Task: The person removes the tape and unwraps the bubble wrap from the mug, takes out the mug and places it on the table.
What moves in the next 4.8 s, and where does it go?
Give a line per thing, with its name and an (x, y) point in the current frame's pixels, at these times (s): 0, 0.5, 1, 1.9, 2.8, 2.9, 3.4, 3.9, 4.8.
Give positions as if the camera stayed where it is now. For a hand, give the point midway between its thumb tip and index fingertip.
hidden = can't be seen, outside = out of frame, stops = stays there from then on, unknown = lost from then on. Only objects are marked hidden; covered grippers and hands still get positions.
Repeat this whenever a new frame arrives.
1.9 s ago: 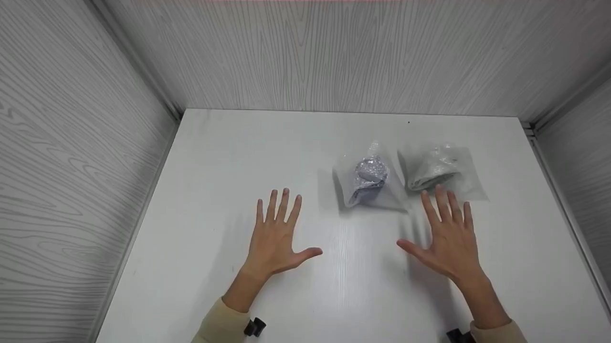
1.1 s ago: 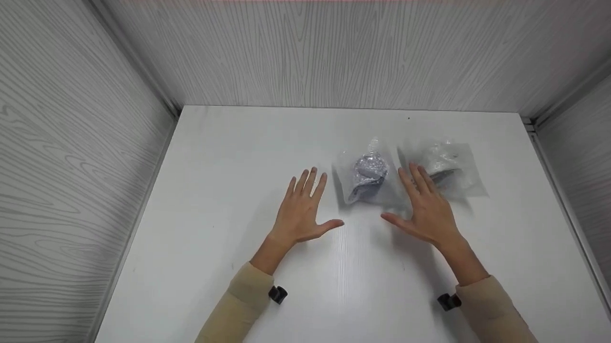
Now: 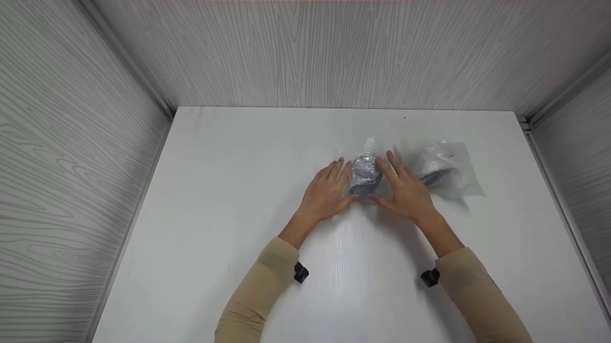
dark blue mug: (366, 175) (364, 175) (361, 177) (346, 187) (336, 193) stops
clear bubble wrap sheet: (367, 173) (365, 173) (361, 174) (347, 183) (336, 190) stops
left hand: (350, 175) (349, 175) (343, 176) (327, 185) (317, 193) (317, 193) (320, 195) stops
right hand: (369, 172) (368, 172) (363, 177) (349, 187) (341, 195) (341, 195) (341, 195) (343, 194) (333, 187)

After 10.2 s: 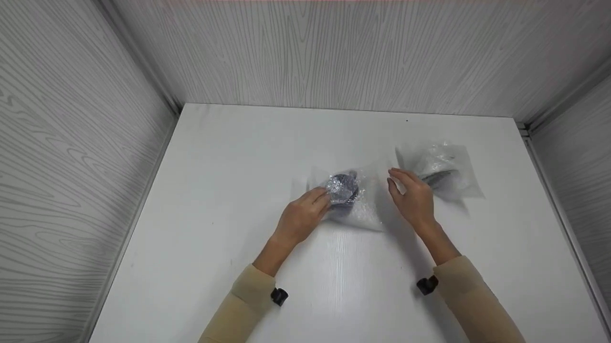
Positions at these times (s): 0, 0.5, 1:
right hand: (385, 172) (392, 171) (401, 165)

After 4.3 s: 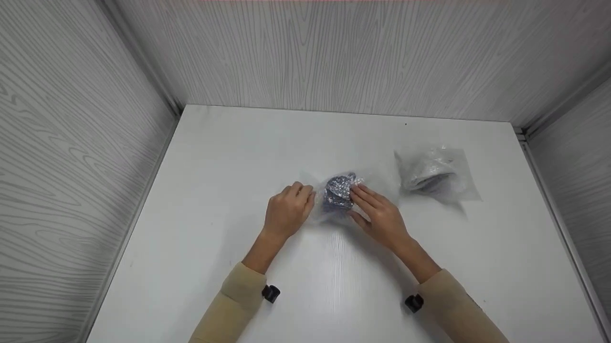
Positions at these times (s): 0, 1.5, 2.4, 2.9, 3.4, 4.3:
left hand: (307, 187) (271, 195) (264, 205) (264, 207) (277, 189) (334, 191)

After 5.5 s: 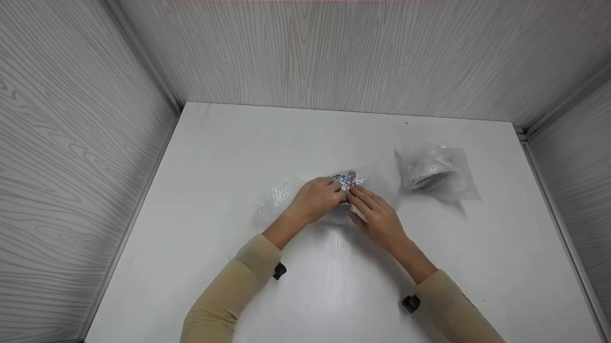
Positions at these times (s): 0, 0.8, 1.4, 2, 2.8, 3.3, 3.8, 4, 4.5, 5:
clear bubble wrap sheet: (341, 199) (334, 203) (332, 194) (333, 189) stops
left hand: (338, 192) (336, 177) (333, 156) (328, 144) (330, 153) (326, 173) (316, 182) (315, 187) stops

